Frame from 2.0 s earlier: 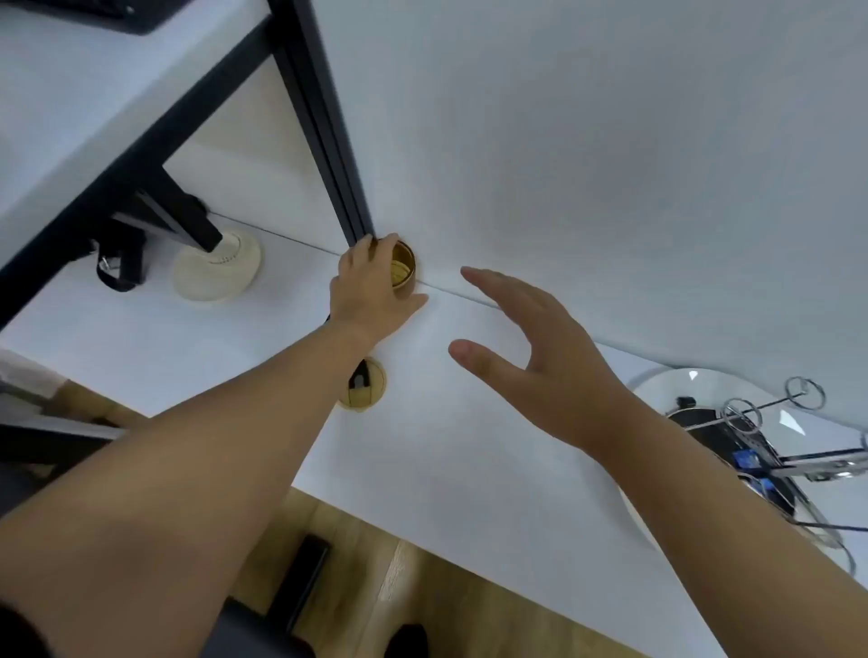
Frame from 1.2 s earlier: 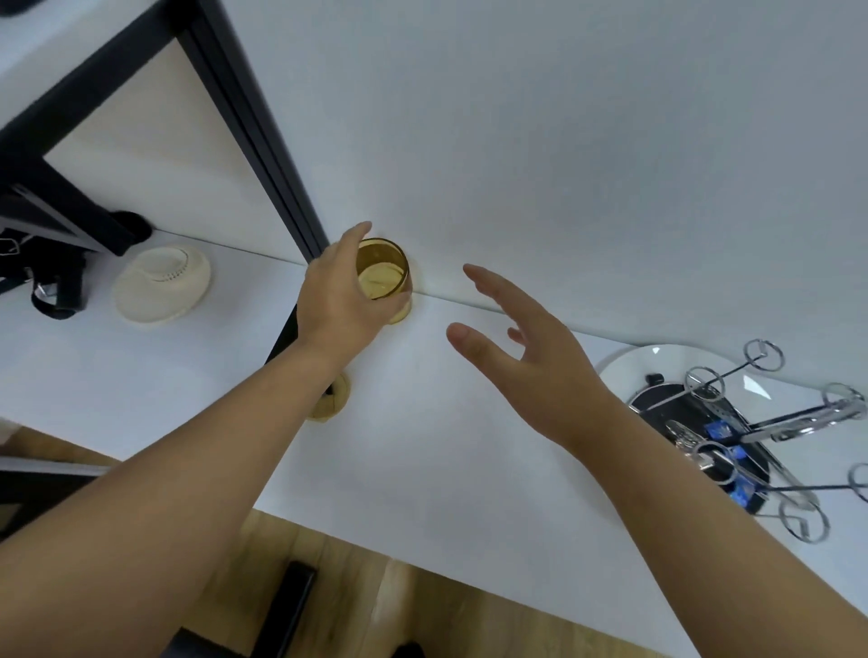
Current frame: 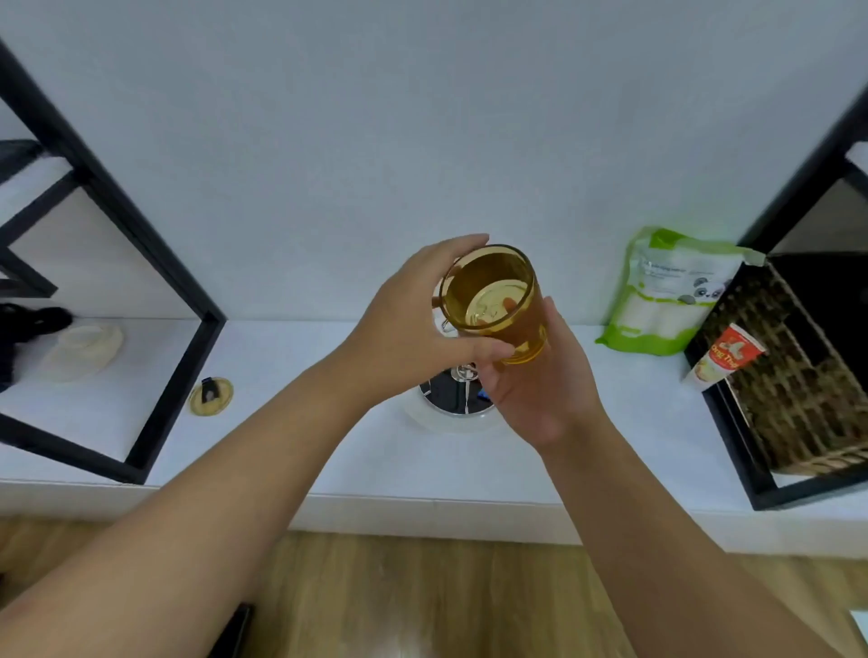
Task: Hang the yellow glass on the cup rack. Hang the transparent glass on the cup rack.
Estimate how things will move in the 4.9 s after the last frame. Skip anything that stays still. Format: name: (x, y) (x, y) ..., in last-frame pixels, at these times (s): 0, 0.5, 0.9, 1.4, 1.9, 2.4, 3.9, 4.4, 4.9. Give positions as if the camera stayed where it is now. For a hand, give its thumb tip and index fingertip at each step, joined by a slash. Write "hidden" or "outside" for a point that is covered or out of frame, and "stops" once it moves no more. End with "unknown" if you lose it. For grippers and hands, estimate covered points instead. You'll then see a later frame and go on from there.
amber glass with brown sleeve: (495, 301) (539, 351) (484, 356) (456, 374) (452, 379) (439, 377) (424, 358) stops
chrome cup rack with black base: (457, 384) (457, 384) (458, 371) (450, 368) (448, 371) (456, 364) (455, 373) (469, 369) (469, 369)
left hand: (511, 347)/(485, 241) (430, 354)/(427, 334) (429, 352)/(426, 342) (425, 351)/(427, 344) (425, 352)/(427, 344) (409, 334)/(416, 334) (434, 350)/(412, 315) (474, 93)/(475, 78) unknown
right hand: (541, 302)/(491, 294) (573, 332)/(558, 331) (482, 345)/(504, 299) (449, 383)/(460, 328) (446, 390)/(461, 333) (442, 396)/(464, 335) (454, 367)/(470, 353) (516, 149)/(543, 100) unknown

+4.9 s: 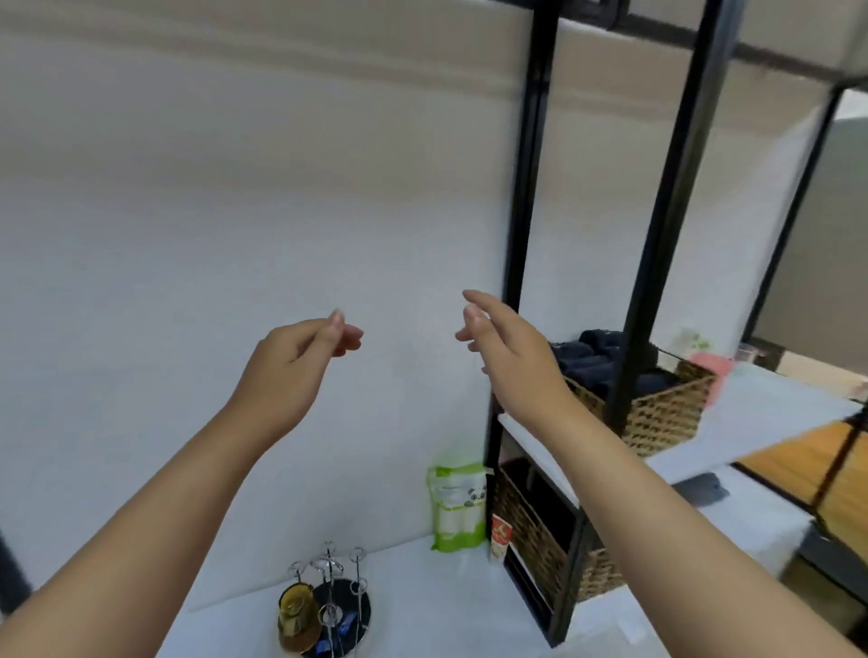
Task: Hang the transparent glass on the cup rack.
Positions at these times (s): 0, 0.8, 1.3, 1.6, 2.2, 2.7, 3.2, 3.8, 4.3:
left hand: (333, 311)/(362, 335) (729, 364)/(745, 385) outside outside outside outside/(848, 314) (824, 352)/(786, 328) (781, 352)/(744, 333) (773, 355)/(744, 340)
right hand: (471, 304)/(461, 289) outside/(833, 339) outside outside outside outside outside (841, 315)/(822, 307) (837, 317)/(818, 309)

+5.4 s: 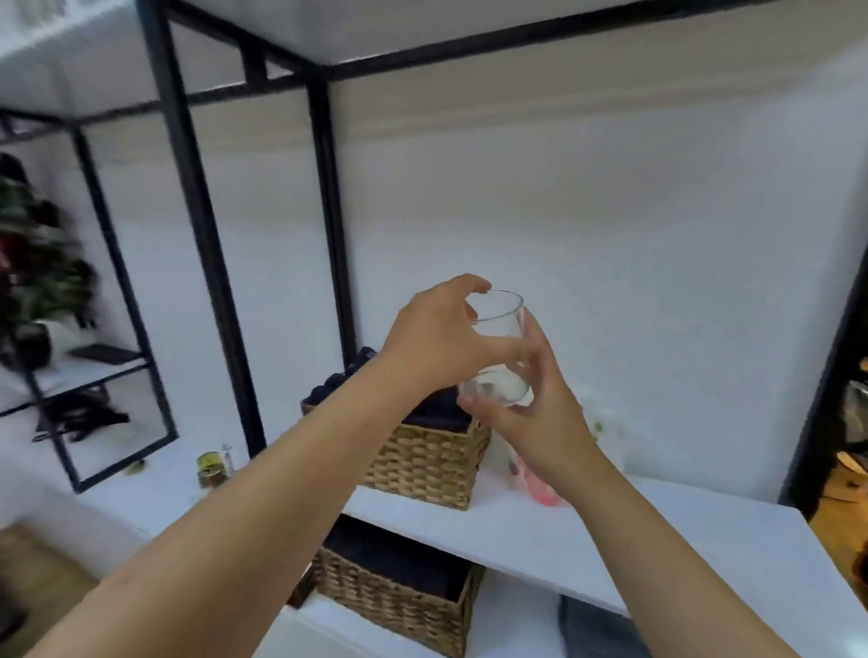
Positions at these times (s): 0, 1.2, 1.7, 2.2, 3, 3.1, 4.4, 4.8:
clear drinking glass: (496, 346) (31, 395) (69, 349) (87, 328) (161, 375) (166, 385) (194, 468) (197, 470)
left hand: (537, 340)/(498, 282) outside outside (30, 332)/(37, 314) (152, 373)/(161, 357) (162, 385)/(172, 369) (202, 462)/(213, 453) (203, 461)/(214, 452)
right hand: (462, 396)/(519, 308) outside/(27, 374) (27, 366)/(65, 331) (50, 339)/(94, 314) (145, 388)/(172, 366) (149, 396)/(177, 376) (188, 475)/(212, 448) (192, 476)/(216, 452)

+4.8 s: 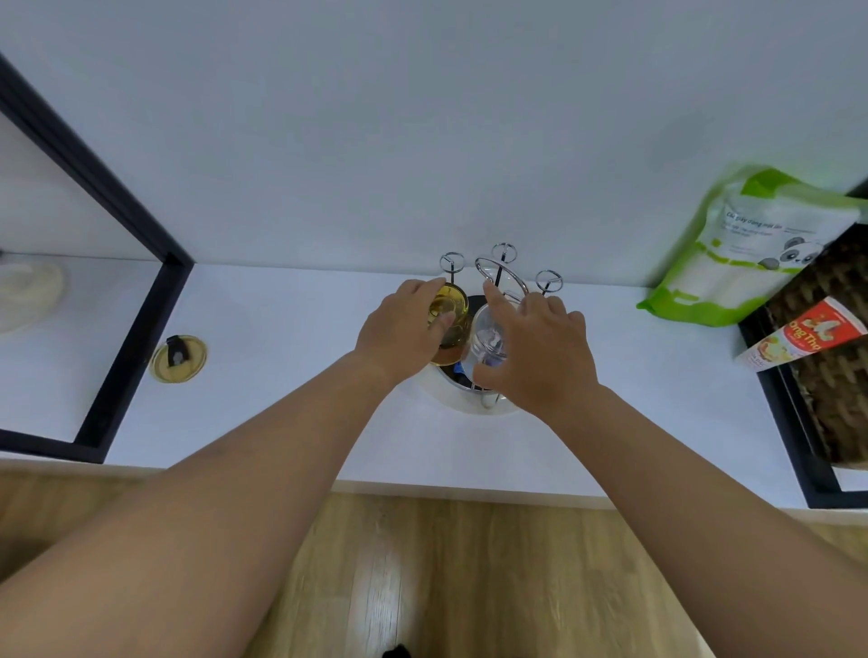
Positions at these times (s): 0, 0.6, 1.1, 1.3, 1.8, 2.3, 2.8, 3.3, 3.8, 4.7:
amber glass with brown sleeve: (450, 320) (450, 320) (450, 320) (450, 320) (450, 320) (446, 301) (468, 276) stops
clear drinking glass: (487, 342) (482, 352) (476, 347) (475, 346) (476, 350) (489, 355) (461, 325) (459, 325) (456, 342) (480, 351)
left hand: (449, 311)/(440, 278) (448, 310)/(439, 277) (445, 307)/(437, 273) (444, 307)/(436, 274) (443, 307)/(434, 274) (460, 329)/(457, 299) (457, 342)/(450, 304) (438, 338)/(442, 303) (436, 345)/(437, 320) (447, 314)/(446, 280)
right hand: (480, 360)/(495, 281) (475, 368)/(493, 296) (469, 368)/(490, 299) (468, 367)/(489, 301) (456, 371)/(489, 293) (472, 381)/(502, 299) (455, 393)/(476, 298) (462, 381)/(478, 312) (482, 358)/(497, 318) (494, 331)/(511, 289)

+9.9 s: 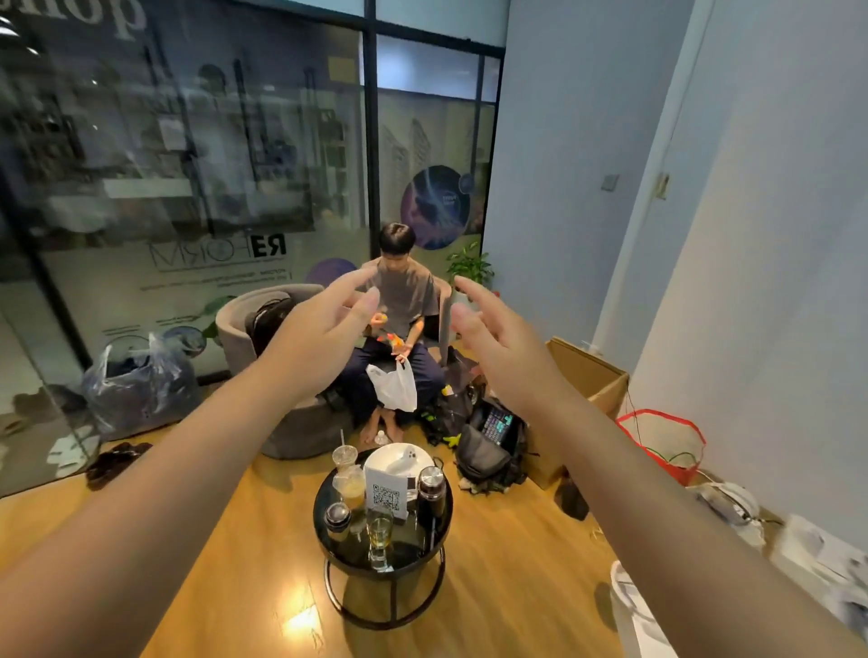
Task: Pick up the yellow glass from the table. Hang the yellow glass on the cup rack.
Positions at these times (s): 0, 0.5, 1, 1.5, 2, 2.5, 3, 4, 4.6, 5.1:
pale yellow glass: (380, 530) (380, 530) (380, 530) (380, 530) (380, 530) (384, 529) (365, 505) (102, 382) hidden hidden
left hand: (370, 293)/(377, 265) (384, 335)/(390, 319) (386, 435)/(386, 422) (393, 507)/(384, 495) (394, 530)/(378, 501) (387, 536)/(382, 512) (378, 512)/(368, 484) (158, 368)/(87, 310) unknown
right hand: (457, 301)/(455, 271) (418, 338)/(419, 322) (405, 433)/(405, 421) (397, 493)/(396, 481) (387, 511)/(388, 493) (388, 515)/(389, 495) (374, 506)/(378, 474) (80, 454)/(81, 385) unknown

